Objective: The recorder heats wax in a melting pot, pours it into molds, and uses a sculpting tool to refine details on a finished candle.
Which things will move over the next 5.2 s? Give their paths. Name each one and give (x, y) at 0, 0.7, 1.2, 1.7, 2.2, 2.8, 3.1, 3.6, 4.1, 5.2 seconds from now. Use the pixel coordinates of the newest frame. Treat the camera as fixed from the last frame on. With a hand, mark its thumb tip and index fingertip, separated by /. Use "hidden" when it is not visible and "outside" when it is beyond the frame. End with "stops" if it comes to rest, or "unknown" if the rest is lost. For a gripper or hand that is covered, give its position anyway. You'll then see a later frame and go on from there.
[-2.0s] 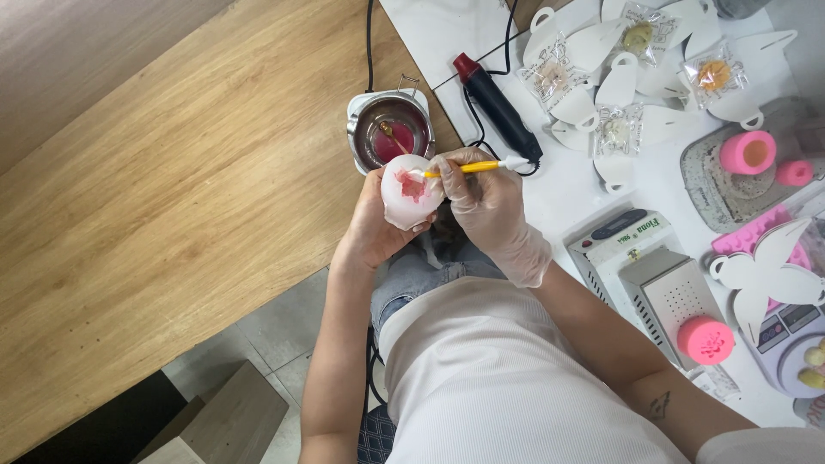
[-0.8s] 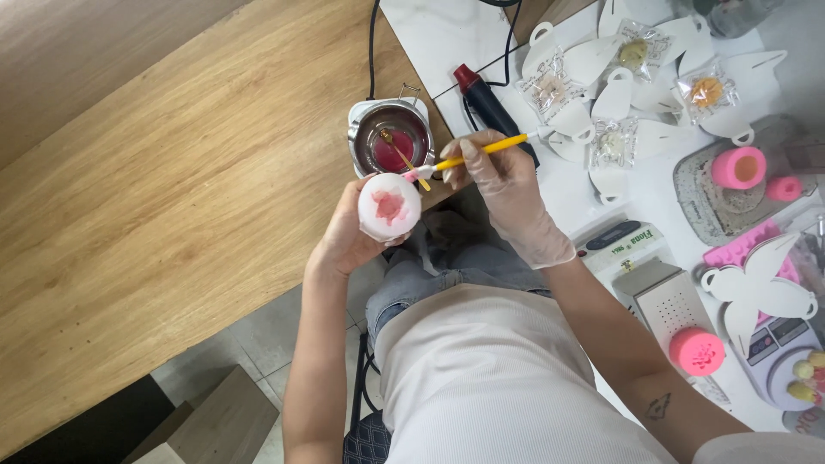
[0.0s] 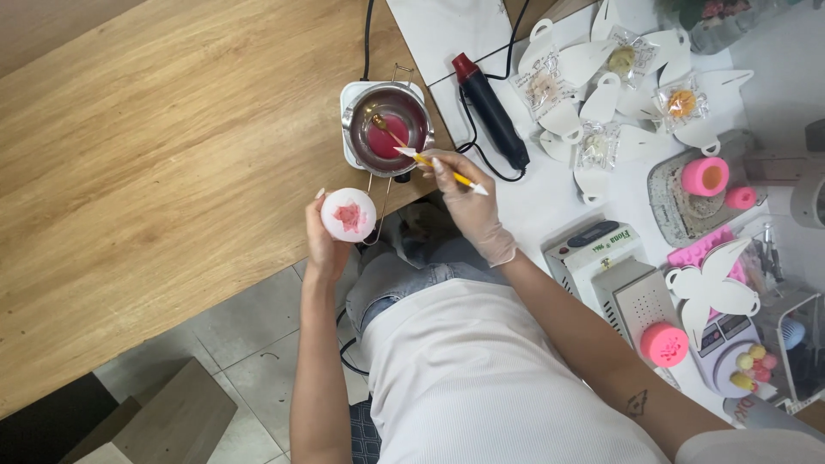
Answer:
white silicone candle mold with pink wax: (348, 215) (359, 220) (359, 220) (359, 221) (360, 218) (339, 217) (366, 218) (390, 227) (393, 223) (401, 212)
yellow sculpting tool with white tips: (442, 169) (432, 199) (446, 203) (447, 179) (461, 191) (449, 194) (445, 207) (457, 200) (461, 192) (477, 194)
left hand: (316, 197)/(348, 194) (325, 215)/(346, 203) (324, 216)/(349, 203) (325, 218)/(345, 204) (325, 213)/(347, 201) (305, 211)/(343, 194) (326, 202)/(372, 195) (353, 205)/(405, 203) (354, 200)/(406, 197) (356, 194)/(411, 187)
right hand: (440, 162)/(430, 155) (421, 202)/(419, 183) (431, 207)/(431, 187) (443, 167)/(437, 173) (456, 180)/(450, 184) (425, 192)/(429, 189) (420, 204)/(422, 202) (430, 201)/(430, 200) (431, 194)/(434, 194) (450, 192)/(447, 190)

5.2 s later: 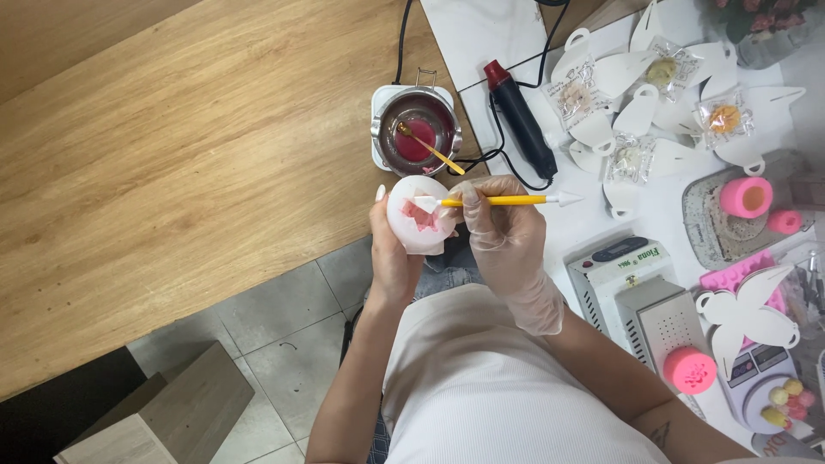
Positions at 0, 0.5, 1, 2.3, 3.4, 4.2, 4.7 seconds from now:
white silicone candle mold with pink wax: (420, 214) (423, 179) (421, 175) (415, 173) stops
yellow sculpting tool with white tips: (496, 201) (493, 192) (484, 196) (481, 189) (483, 191) (483, 181) (492, 180)
left hand: (378, 193)/(433, 190) (390, 145)/(434, 157) (394, 136)/(427, 144) (391, 137)/(414, 145) (405, 132)/(433, 150) (409, 134)/(434, 156) (407, 134)/(431, 159)
right hand: (468, 197)/(466, 195) (461, 179)/(463, 177) (452, 188)/(453, 182) (455, 187)/(454, 174) (455, 190)/(451, 178) (451, 180)/(454, 170) (460, 177)/(460, 170)

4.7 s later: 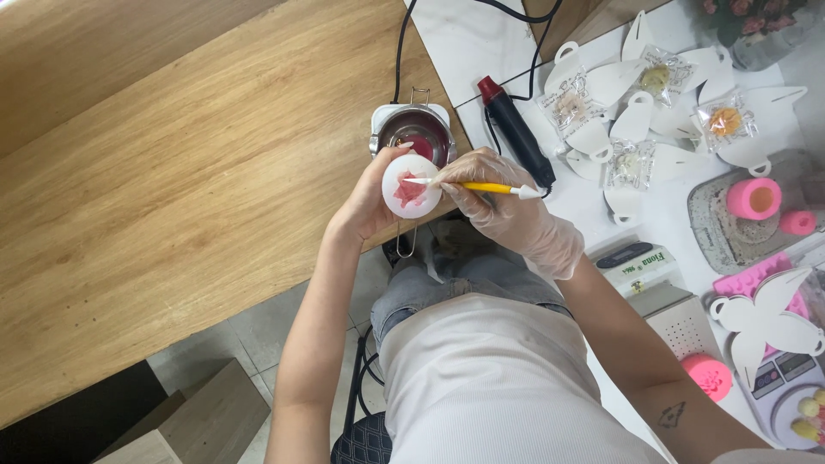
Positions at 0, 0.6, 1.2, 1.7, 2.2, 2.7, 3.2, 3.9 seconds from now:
white silicone candle mold with pink wax: (411, 186) (416, 174) stops
yellow sculpting tool with white tips: (474, 187) (474, 171) (490, 162) (463, 176) (455, 203) (479, 176) (479, 184) (474, 199)
left hand: (401, 144)/(428, 166) (399, 135)/(433, 162) (393, 131)/(431, 162) (386, 135)/(421, 156) (384, 144)/(422, 155) (384, 146)/(427, 157) (379, 147)/(425, 153) (376, 147)/(425, 151)
right hand: (443, 185)/(442, 178) (445, 174)/(448, 166) (459, 168)/(457, 162) (436, 177)/(436, 163) (435, 188)/(434, 173) (450, 167)/(446, 162) (450, 176)/(447, 174) (451, 194)/(441, 181)

